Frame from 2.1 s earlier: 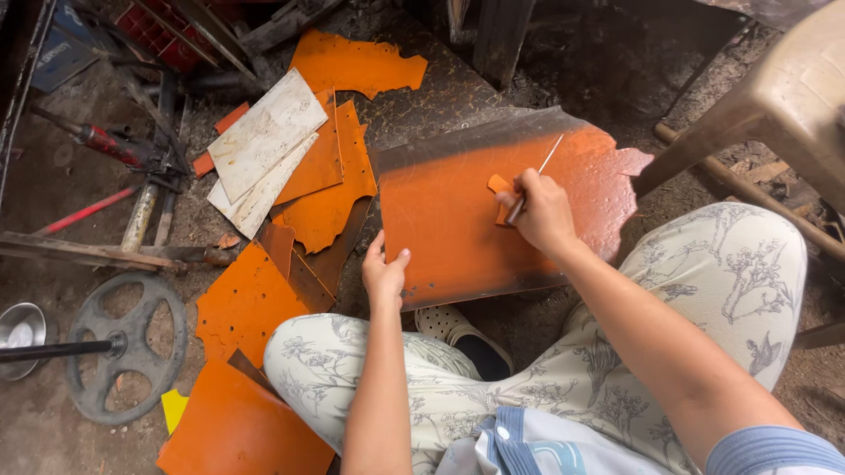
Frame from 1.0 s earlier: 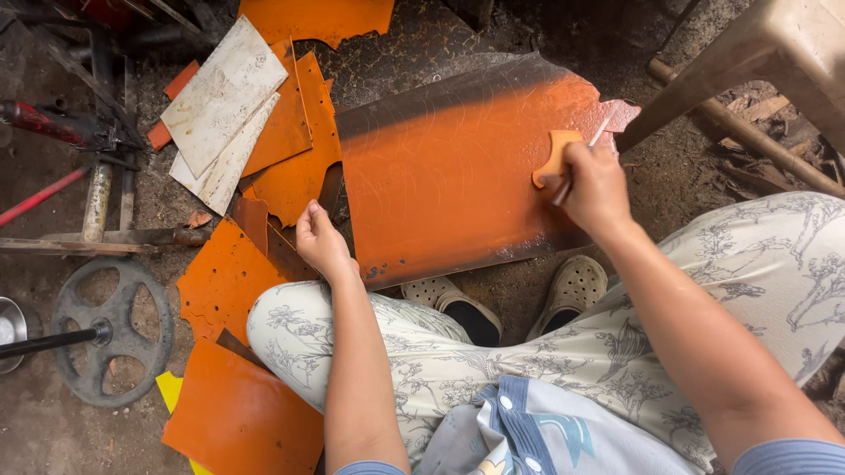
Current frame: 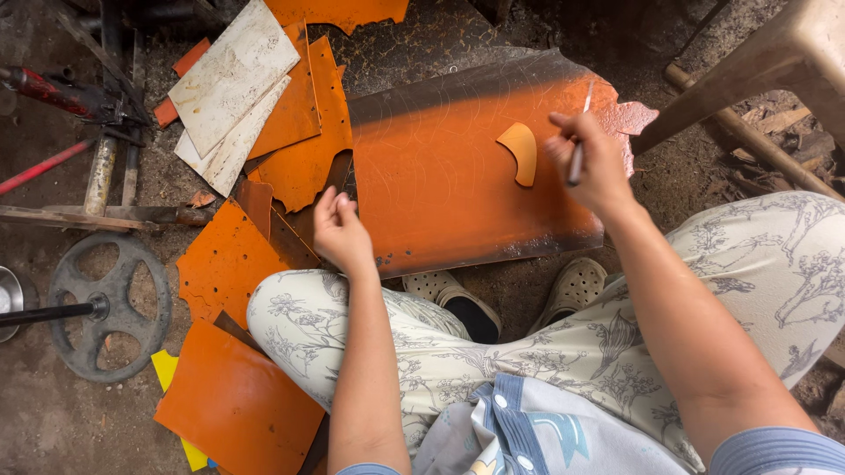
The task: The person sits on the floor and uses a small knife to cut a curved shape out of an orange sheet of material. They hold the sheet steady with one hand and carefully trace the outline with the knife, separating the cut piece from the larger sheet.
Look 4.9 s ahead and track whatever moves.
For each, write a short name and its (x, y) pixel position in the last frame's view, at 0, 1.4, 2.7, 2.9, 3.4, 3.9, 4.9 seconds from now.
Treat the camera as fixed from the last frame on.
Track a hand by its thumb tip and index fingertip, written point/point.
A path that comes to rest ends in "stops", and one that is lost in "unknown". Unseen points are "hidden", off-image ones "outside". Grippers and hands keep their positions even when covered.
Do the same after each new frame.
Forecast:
thin dark-handled knife (awl): (580, 142) (570, 117) (560, 204) (561, 202) (603, 179) (594, 92) (578, 90)
left hand: (342, 200)/(331, 188) (526, 182)/(524, 151) (522, 172)/(524, 160) (523, 172)/(525, 161) (520, 170)/(523, 160) (546, 178)/(538, 174) (547, 181)/(544, 170)
right hand: (545, 142)/(554, 129) (556, 100)/(569, 119) (551, 185)/(561, 207) (550, 183)/(562, 204) (588, 163)/(598, 181) (572, 72)/(595, 86) (564, 75)/(587, 90)

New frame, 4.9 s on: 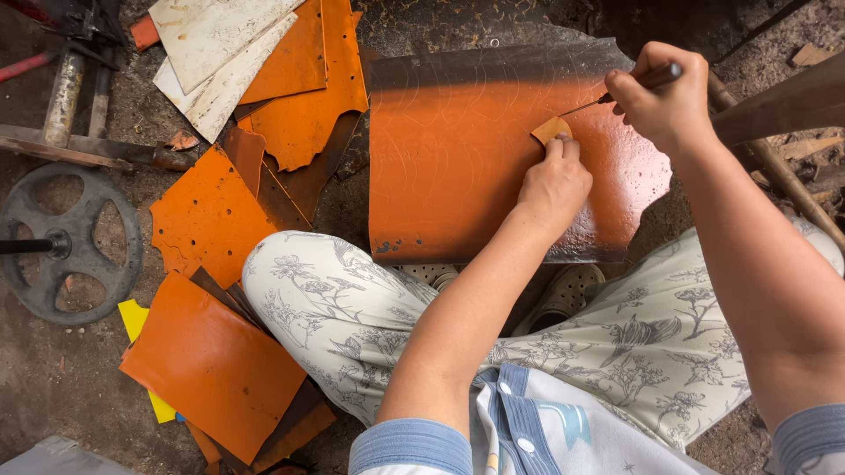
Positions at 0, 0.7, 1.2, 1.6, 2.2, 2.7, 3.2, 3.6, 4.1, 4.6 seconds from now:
small curved orange template: (553, 133) (552, 128) (564, 122) (566, 121) (556, 119) (563, 142) (569, 163) (574, 179) (574, 173) (554, 147)
thin dark-handled knife (awl): (623, 91) (658, 176) (594, 124) (585, 137) (679, 143) (587, 216) (591, 191) (596, 189) (595, 212) (614, 151)
left hand: (567, 181)/(565, 168) (571, 174)/(566, 155) (609, 170)/(585, 136) (603, 180)/(595, 143) (575, 153)/(577, 147) (587, 113)/(597, 109) (591, 118)/(603, 109) (589, 120)/(606, 106) (591, 119)/(600, 110) (400, 151)/(384, 131)
right hand: (611, 71)/(633, 92) (652, 151)/(663, 176) (574, 113)/(607, 124) (570, 130)/(600, 140) (676, 121)/(687, 142) (567, 192)/(579, 204) (570, 164)/(594, 184) (585, 166)/(608, 190) (588, 192)/(603, 215) (588, 132)/(610, 125)

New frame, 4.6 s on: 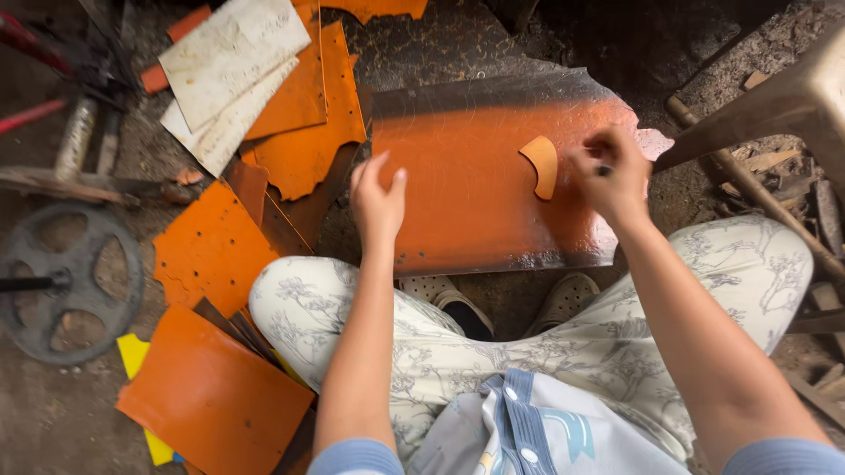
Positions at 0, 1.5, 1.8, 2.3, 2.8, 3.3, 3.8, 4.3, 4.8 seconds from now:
large orange sheet with dark edges: (502, 172) (473, 181) (469, 183) (480, 176) stops
small curved orange template: (543, 165) (551, 172) (550, 174) (556, 177) stops
thin dark-handled knife (awl): (597, 166) (570, 177) (568, 176) (651, 181) (599, 157) (601, 149) (609, 237) (589, 226) (600, 228)
left hand: (401, 175)/(385, 157) (359, 217)/(345, 198) (352, 212)/(332, 195) (507, 184)/(503, 155) (545, 197)/(544, 161) stops
right hand: (572, 150)/(592, 143) (552, 202)/(566, 189) (552, 204)/(566, 191) (655, 161)/(646, 159) (593, 142)/(595, 152) (594, 138)/(603, 153) (607, 222)/(608, 237) (586, 212)/(588, 227) (592, 214)/(596, 228)

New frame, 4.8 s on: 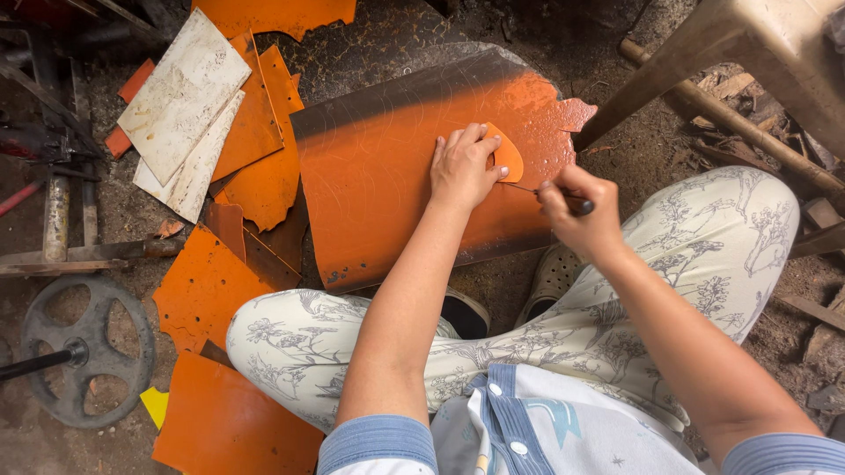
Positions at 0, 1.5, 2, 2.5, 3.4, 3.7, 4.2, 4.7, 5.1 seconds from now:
small curved orange template: (507, 153) (508, 146) (509, 144) (505, 143) stops
thin dark-handled knife (awl): (554, 198) (535, 131) (507, 82) (527, 104) (516, 121) (515, 120) (517, 119) (537, 85) (517, 89)
left hand: (504, 174)/(498, 140) (544, 189)/(539, 170) (541, 187)/(538, 174) (541, 192)/(536, 182) (543, 191)/(532, 181) (543, 190)/(533, 180) (543, 188)/(534, 176) (540, 188)/(531, 170) (542, 188)/(530, 167)
right hand: (544, 186)/(551, 198) (519, 115)/(539, 125) (486, 67)/(511, 81) (520, 123)/(521, 111) (508, 141)/(511, 125) (510, 139)/(510, 126) (513, 137)/(512, 125) (522, 71)/(539, 81) (497, 78)/(518, 87)

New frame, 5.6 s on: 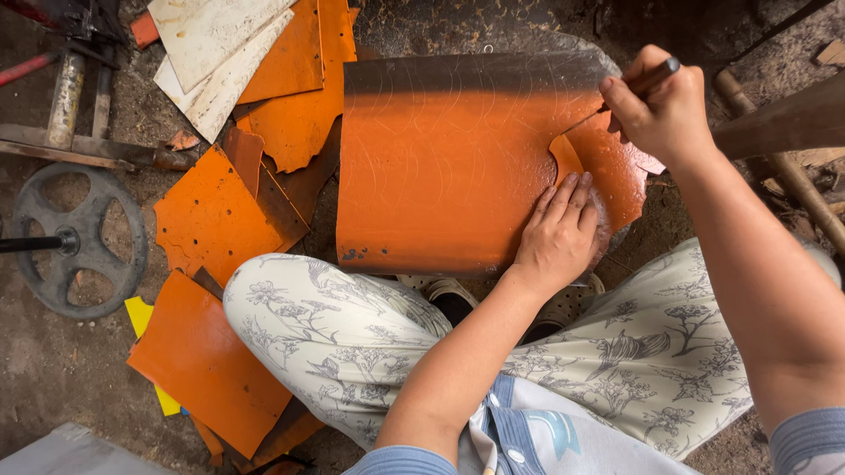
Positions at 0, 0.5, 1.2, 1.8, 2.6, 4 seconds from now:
large orange sheet with dark edges: (481, 164) (481, 164) (481, 164) (481, 164) (482, 160) (461, 166)
small curved orange template: (566, 158) (565, 156) (569, 150) (574, 150) (633, 198) (549, 189)
thin dark-handled knife (awl): (621, 98) (640, 170) (597, 173) (619, 187) (676, 201) (665, 211)
left hand: (591, 227)/(587, 201) (592, 225)/(587, 200) (595, 219)/(593, 187) (603, 220)/(592, 191) (366, 201)/(343, 180) (548, 209)/(540, 192)
right hand: (607, 77)/(627, 94) (633, 151)/(650, 174) (582, 161)/(605, 179) (593, 170)/(615, 184) (632, 213)/(661, 198) (650, 215)/(651, 207)

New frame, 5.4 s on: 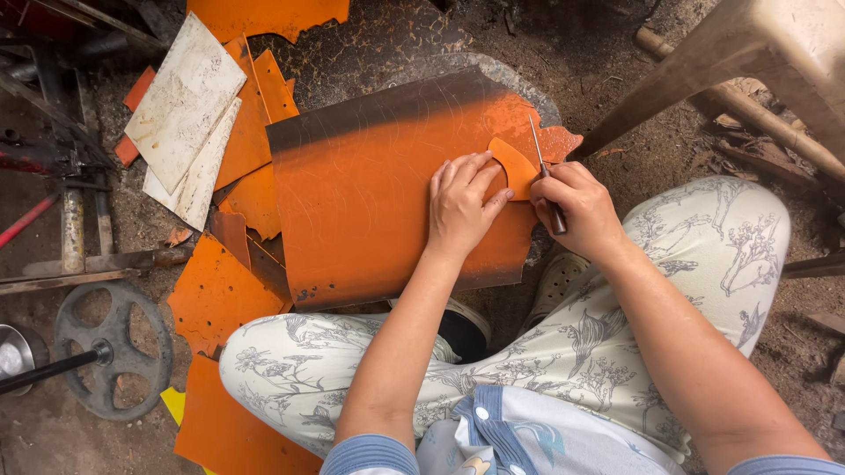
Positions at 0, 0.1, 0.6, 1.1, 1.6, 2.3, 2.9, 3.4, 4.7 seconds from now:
large orange sheet with dark edges: (407, 191) (407, 191) (407, 191) (412, 183) (405, 165) (393, 169) stops
thin dark-handled knife (awl): (548, 185) (549, 185) (552, 182) (656, 147) (615, 176) (538, 133) (541, 121) (564, 240) (596, 125)
left hand: (509, 195)/(494, 167) (510, 197)/(495, 163) (514, 194)/(490, 149) (302, 253)/(271, 243) (285, 205)/(263, 190) (505, 197)/(489, 160) (506, 195)/(492, 160) (506, 195)/(493, 164) (509, 176)/(498, 149)
right hand: (541, 201)/(538, 197) (542, 204)/(539, 197) (545, 198)/(543, 193) (654, 144)/(654, 129) (603, 174)/(622, 166) (525, 115)/(545, 135) (534, 108)/(553, 124) (559, 217)/(569, 243) (585, 98)/(598, 126)

